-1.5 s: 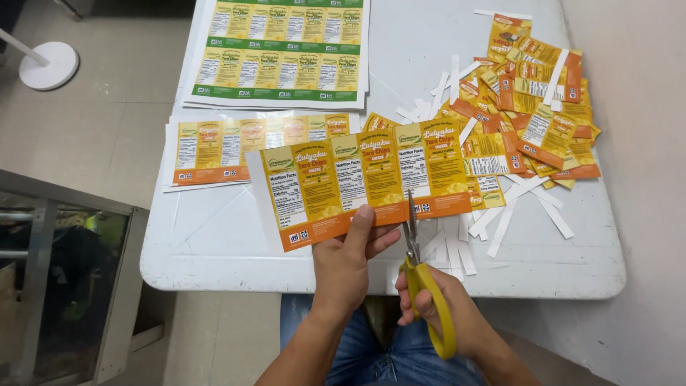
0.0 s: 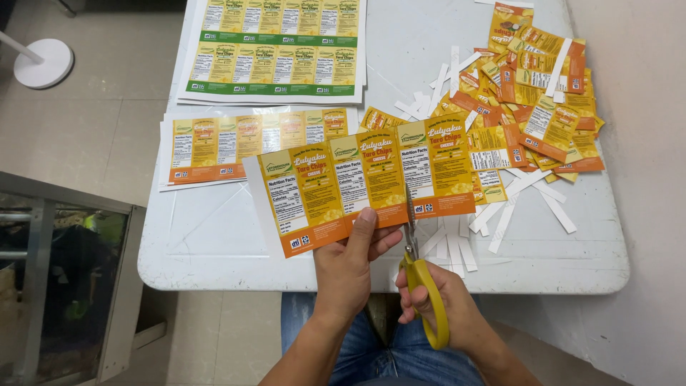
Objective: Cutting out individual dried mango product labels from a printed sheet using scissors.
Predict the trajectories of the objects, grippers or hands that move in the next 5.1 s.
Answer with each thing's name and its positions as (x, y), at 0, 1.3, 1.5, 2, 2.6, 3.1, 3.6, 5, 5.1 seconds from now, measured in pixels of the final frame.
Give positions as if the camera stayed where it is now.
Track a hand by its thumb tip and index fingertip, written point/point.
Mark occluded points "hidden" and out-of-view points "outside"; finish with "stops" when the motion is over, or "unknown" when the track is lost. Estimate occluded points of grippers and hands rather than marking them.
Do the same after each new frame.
yellow-handled scissors: (416, 268) (421, 265) (421, 264) (419, 263) (423, 265) (424, 264) (429, 262) (462, 211) (463, 213)
short yellow-orange label strip: (362, 184) (370, 192) (370, 192) (370, 192) (375, 205) (377, 206) (354, 221) (372, 219) (365, 201)
single yellow-orange label: hidden hidden hidden hidden (448, 191) (449, 191) (450, 201) (493, 124) (493, 124)
left hand: (369, 210)/(371, 199) (376, 219)/(379, 207) (376, 218)/(379, 208) (377, 218)/(380, 208) (383, 234)/(380, 215) (383, 237)/(378, 216) (387, 245)/(385, 232) (358, 251)/(354, 235) (350, 230)/(347, 213)
right hand: (418, 291)/(396, 284) (419, 290)/(401, 283) (416, 290)/(400, 284) (413, 288)/(401, 284) (425, 287)/(403, 283) (418, 289)/(404, 286) (429, 285)/(405, 280) (423, 238)/(435, 230) (433, 238)/(435, 230)

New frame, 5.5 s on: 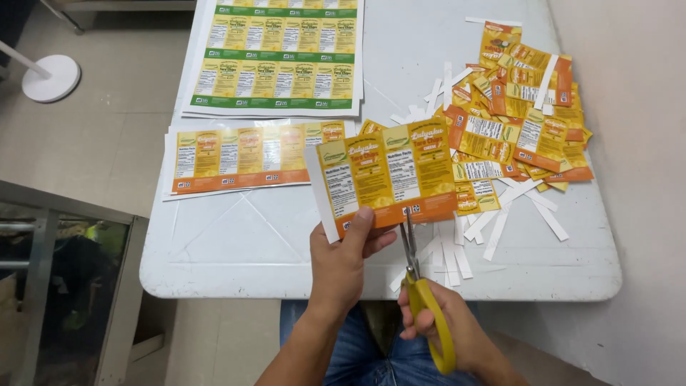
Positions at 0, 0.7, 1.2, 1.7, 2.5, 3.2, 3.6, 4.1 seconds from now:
short yellow-orange label strip: (383, 178) (389, 188) (389, 189) (388, 189) (400, 203) (398, 203) (377, 220) (378, 220)
left hand: (367, 208)/(364, 193) (375, 217)/(371, 205) (375, 217)/(373, 204) (375, 217)/(376, 205) (384, 232)/(382, 219) (384, 233)/(382, 219) (389, 243)/(388, 229) (391, 244)/(388, 231)
right hand: (426, 315)/(397, 303) (419, 305)/(395, 299) (417, 303)/(396, 299) (409, 302)/(398, 299) (420, 298)/(401, 298) (411, 296)/(403, 299) (424, 295)/(403, 293) (419, 296)/(403, 294)

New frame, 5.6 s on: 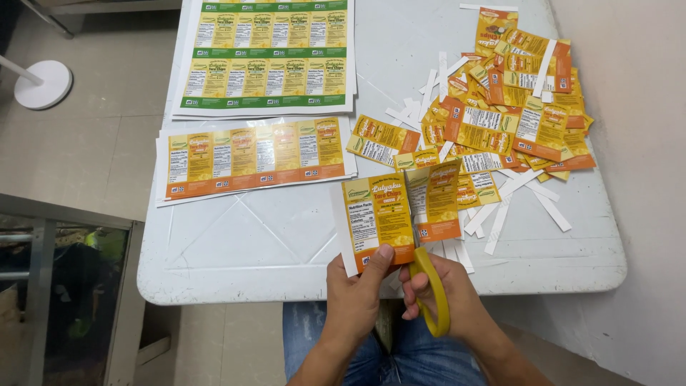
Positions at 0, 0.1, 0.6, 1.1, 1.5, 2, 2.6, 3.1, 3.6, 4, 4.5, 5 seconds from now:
yellow-handled scissors: (420, 257) (420, 252) (447, 242) (501, 226) (492, 232) (430, 293) (426, 286) stops
short yellow-orange label strip: (374, 221) (374, 218) (366, 208) (401, 242) (426, 249) (370, 185) (380, 195) (380, 196) (380, 196) (381, 195) (381, 196) (388, 207)
single yellow-orange label: (435, 202) (434, 198) (490, 115) stops
left hand: (388, 246)/(387, 235) (388, 242)/(389, 229) (378, 232)/(372, 217) (393, 266)/(389, 255) (389, 236)/(376, 215) (371, 205)/(377, 196) (380, 215)/(385, 203) (381, 217)/(386, 203) (382, 216)/(387, 205) (383, 216)/(387, 205) (383, 216)/(389, 205) (391, 226)/(394, 214)
right hand: (408, 277)/(403, 281) (405, 276)/(405, 279) (456, 263)/(421, 266) (457, 258)/(464, 238) (446, 257)/(459, 245) (439, 324)/(407, 308) (434, 317)/(404, 306) (431, 314)/(405, 305) (429, 313)/(407, 305) (423, 312)/(410, 306) (418, 309)/(411, 307) (432, 308)/(412, 305)

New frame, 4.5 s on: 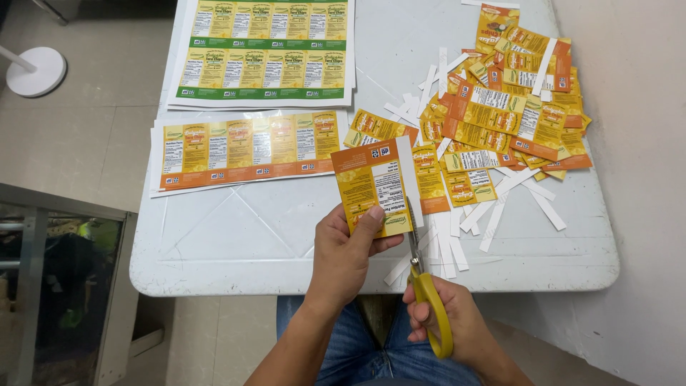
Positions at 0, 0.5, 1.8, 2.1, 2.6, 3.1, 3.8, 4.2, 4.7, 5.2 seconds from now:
yellow-handled scissors: (420, 277) (422, 276) (426, 275) (426, 275) (428, 274) (429, 273) (429, 269) (429, 264) (522, 261) (542, 244)
short yellow-orange label strip: (377, 189) (383, 200) (389, 214) (389, 214) (391, 226) (391, 227) (392, 233) (390, 230) (524, 128) (569, 138)
thin white paper offcut: hidden hidden hidden hidden (426, 219) (426, 220) (426, 221) (452, 173) (493, 130) (493, 130)
left hand: (379, 209)/(384, 198) (386, 219)/(389, 208) (392, 234)/(399, 224) (393, 234)/(400, 224) (397, 242)/(405, 233) (397, 245)/(406, 235) (399, 251)/(406, 241) (392, 246)/(399, 238) (448, 156)/(413, 131) (193, 174)/(137, 176)
right hand: (411, 303)/(404, 301) (425, 302)/(406, 299) (422, 299)/(406, 297) (415, 299)/(407, 298) (428, 297)/(407, 295) (424, 295)/(407, 294) (427, 291)/(408, 291) (429, 284)/(411, 289) (518, 291)/(487, 281) (525, 267)/(509, 263)

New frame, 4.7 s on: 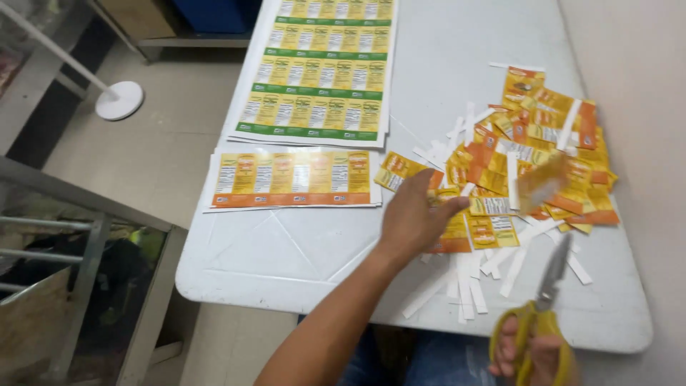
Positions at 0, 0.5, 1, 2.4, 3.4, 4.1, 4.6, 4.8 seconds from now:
yellow-handled scissors: (542, 311) (566, 297) (548, 291) (469, 320) (469, 310) stops
short yellow-orange label strip: (542, 180) (590, 194) stops
long yellow-orange four-label strip: (292, 177) (292, 176) (260, 164) (348, 198) (331, 220) (335, 221) stops
left hand: (467, 200)/(436, 174) (239, 197)/(194, 194) (181, 203)/(166, 205) (372, 228)/(355, 200) (382, 247)/(379, 232) (383, 247)/(375, 224) (383, 246)/(373, 222) (383, 247)/(366, 220)
right hand: (537, 341)/(505, 328) (547, 319)/(531, 313) (523, 313)/(515, 305) (483, 366)/(443, 332) (475, 345)/(441, 327) (463, 339)/(444, 328) (459, 339)/(444, 329) (456, 338)/(443, 330)

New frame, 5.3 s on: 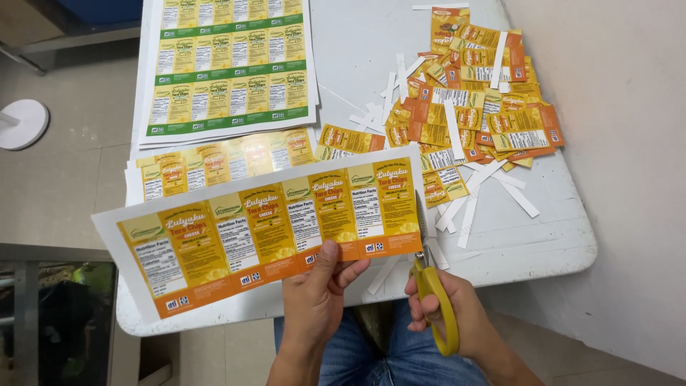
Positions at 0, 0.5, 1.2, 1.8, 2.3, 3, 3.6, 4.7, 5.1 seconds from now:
yellow-handled scissors: (426, 271) (425, 270) (427, 270) (426, 269) (432, 266) (435, 261) (442, 243) (467, 245) (466, 237)
long yellow-orange four-label strip: (272, 232) (275, 230) (269, 243) (270, 248) (275, 251) (273, 261) (271, 248) (352, 203) (355, 191)
left hand: (332, 244)/(317, 219) (333, 245)/(318, 221) (334, 252)/(318, 228) (334, 252)/(317, 228) (337, 261)/(323, 237) (340, 270)/(324, 246) (329, 260)/(313, 236) (336, 244)/(328, 229) (342, 249)/(309, 197)
right hand: (427, 302)/(407, 291) (417, 300)/(407, 293) (424, 297)/(405, 289) (414, 295)/(404, 289) (428, 293)/(406, 287) (431, 289)/(402, 272) (484, 258)/(409, 269) (426, 279)/(435, 263) (420, 271)/(433, 252)

